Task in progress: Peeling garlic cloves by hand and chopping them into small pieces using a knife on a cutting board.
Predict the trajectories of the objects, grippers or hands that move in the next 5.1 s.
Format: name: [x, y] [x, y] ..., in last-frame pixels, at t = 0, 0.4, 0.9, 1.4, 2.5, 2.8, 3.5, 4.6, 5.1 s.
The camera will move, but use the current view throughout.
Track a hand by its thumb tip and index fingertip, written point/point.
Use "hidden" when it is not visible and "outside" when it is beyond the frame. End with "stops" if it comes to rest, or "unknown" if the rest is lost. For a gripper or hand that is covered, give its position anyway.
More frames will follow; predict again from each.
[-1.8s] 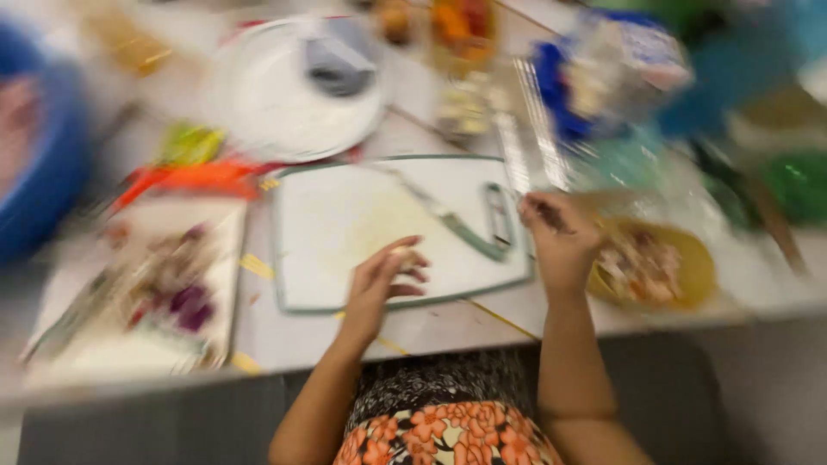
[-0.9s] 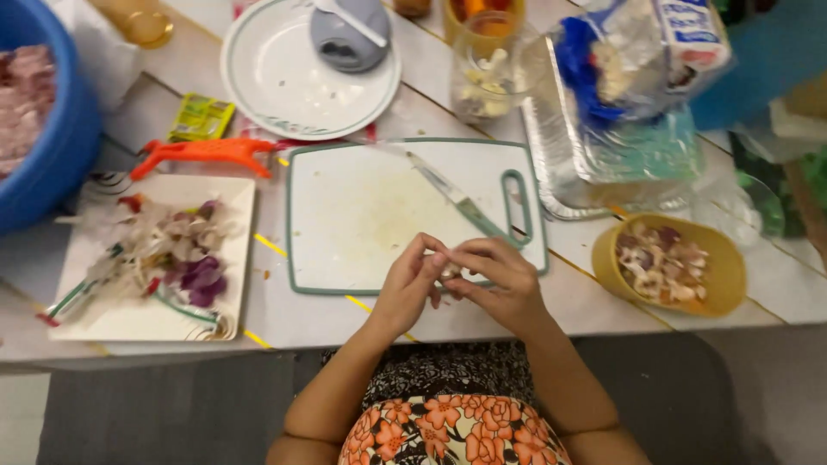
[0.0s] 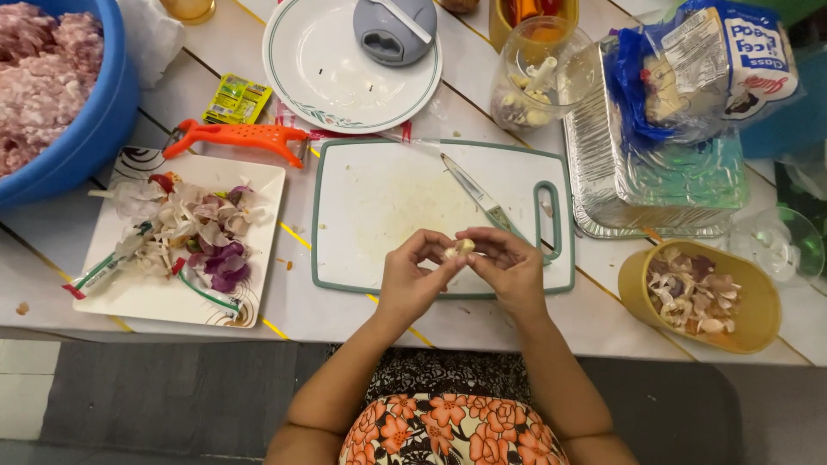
garlic clove with papery skin: [451, 254] [440, 257] [436, 257] [444, 263] [431, 264] [408, 247] [419, 244] [492, 278] [486, 268]
small pale yellow garlic clove: [467, 245] [462, 249] [458, 249] [459, 251] [446, 260] [457, 243] [447, 223] stops
left hand: [463, 258]/[453, 247] [458, 258]/[446, 255] [454, 256]/[441, 257] [460, 259]/[453, 254] [442, 259]/[443, 258] [423, 245]/[428, 245] [437, 247]/[441, 246] [486, 270]/[508, 258] [481, 274]/[485, 258]
right hand: [464, 258]/[469, 233] [462, 257]/[468, 238] [462, 259]/[468, 243] [457, 255]/[463, 241] [442, 269]/[448, 257] [452, 251]/[461, 231] [436, 255]/[437, 240] [501, 284]/[495, 280] [487, 275]/[493, 262]

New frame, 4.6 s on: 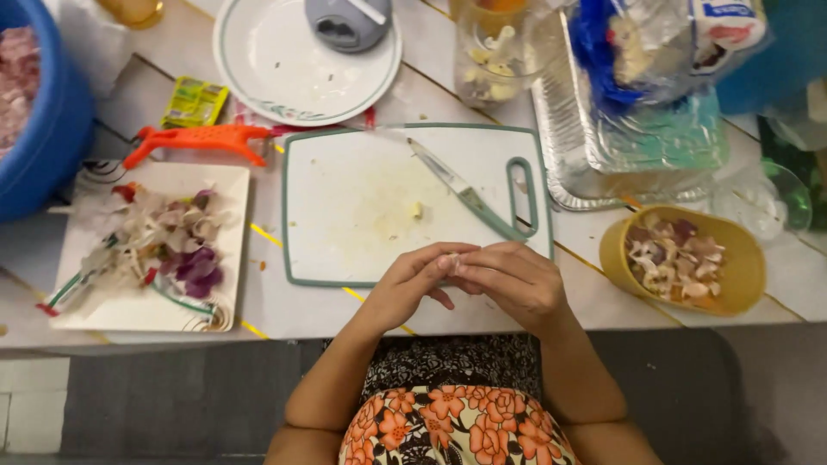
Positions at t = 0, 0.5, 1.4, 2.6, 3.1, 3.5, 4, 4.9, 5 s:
garlic clove with papery skin: [454, 264] [449, 254] [435, 255] [430, 250] [430, 248] [424, 251] [414, 252] [410, 262] [408, 261]
left hand: [448, 256]/[474, 242] [446, 261]/[447, 244] [431, 256]/[436, 240] [437, 261]/[430, 243] [439, 261]/[430, 244] [432, 260]/[427, 242] [418, 259]/[417, 241] [409, 278]/[408, 264] [407, 278]/[405, 263]
right hand: [460, 269]/[452, 266] [450, 261]/[454, 248] [591, 222]/[588, 222] [438, 257]/[429, 257] [443, 250]/[430, 255] [438, 254]/[426, 258] [419, 264]/[415, 259] [425, 254]/[425, 266] [423, 254]/[423, 266]

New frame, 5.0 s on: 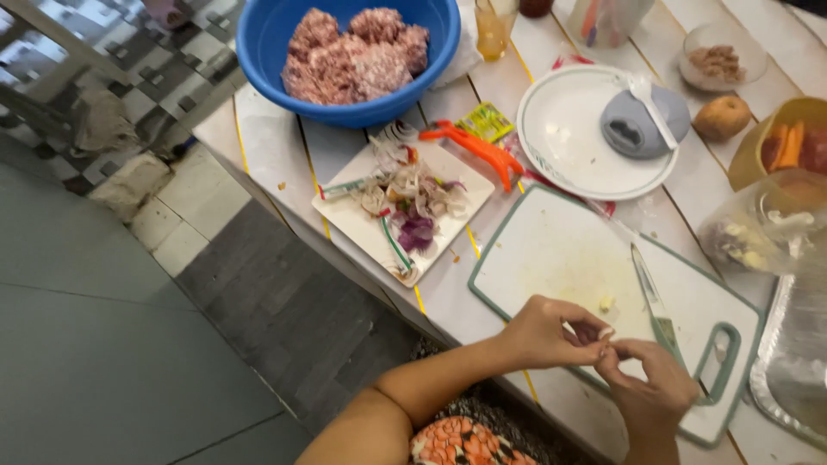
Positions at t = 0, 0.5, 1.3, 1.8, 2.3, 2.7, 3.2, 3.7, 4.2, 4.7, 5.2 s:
left hand: [603, 347]/[605, 334] [606, 335]/[605, 326] [608, 347]/[618, 327] [610, 349]/[617, 335] [611, 342]/[617, 319] [614, 342]/[619, 321] [616, 341]/[620, 320] [617, 344]/[622, 322] [618, 345]/[624, 324] [612, 343]/[618, 328] [614, 344]/[620, 320]
right hand: [618, 338]/[615, 348] [613, 339]/[612, 335] [627, 339]/[620, 349] [628, 340]/[623, 342] [617, 341]/[621, 331] [621, 341]/[621, 337] [624, 338]/[629, 329] [627, 337]/[626, 336] [630, 338]/[626, 338] [626, 330]/[624, 334] [619, 339]/[625, 325]

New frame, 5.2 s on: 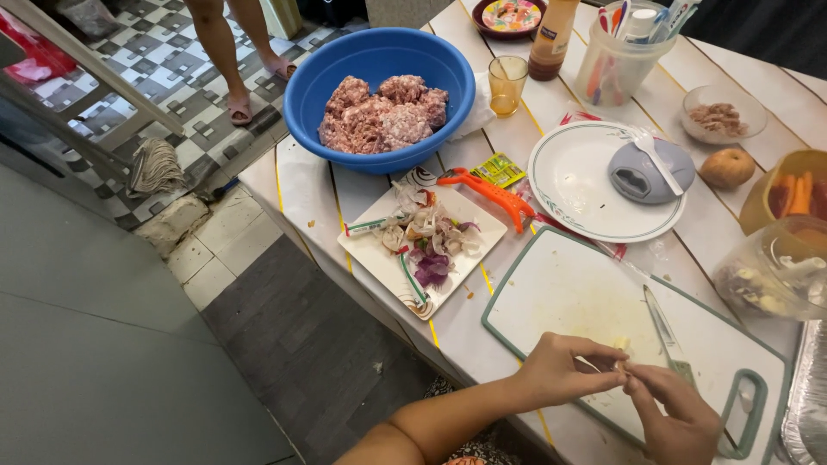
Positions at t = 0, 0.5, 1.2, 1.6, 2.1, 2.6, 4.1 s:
right hand: [629, 377]/[634, 362] [633, 379]/[632, 371] [633, 380]/[628, 375] [631, 377]/[631, 370] [628, 376]/[620, 363] [623, 369]/[611, 366] [627, 376]/[612, 361]

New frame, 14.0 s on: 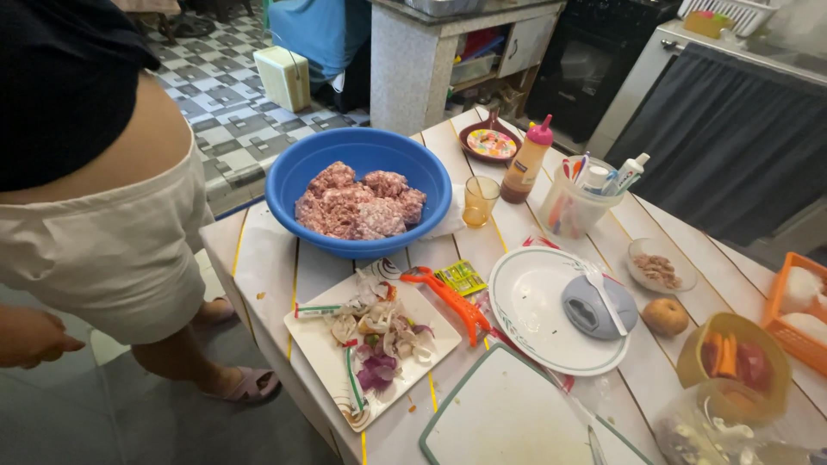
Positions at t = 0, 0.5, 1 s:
left hand: outside/[23, 335] outside outside

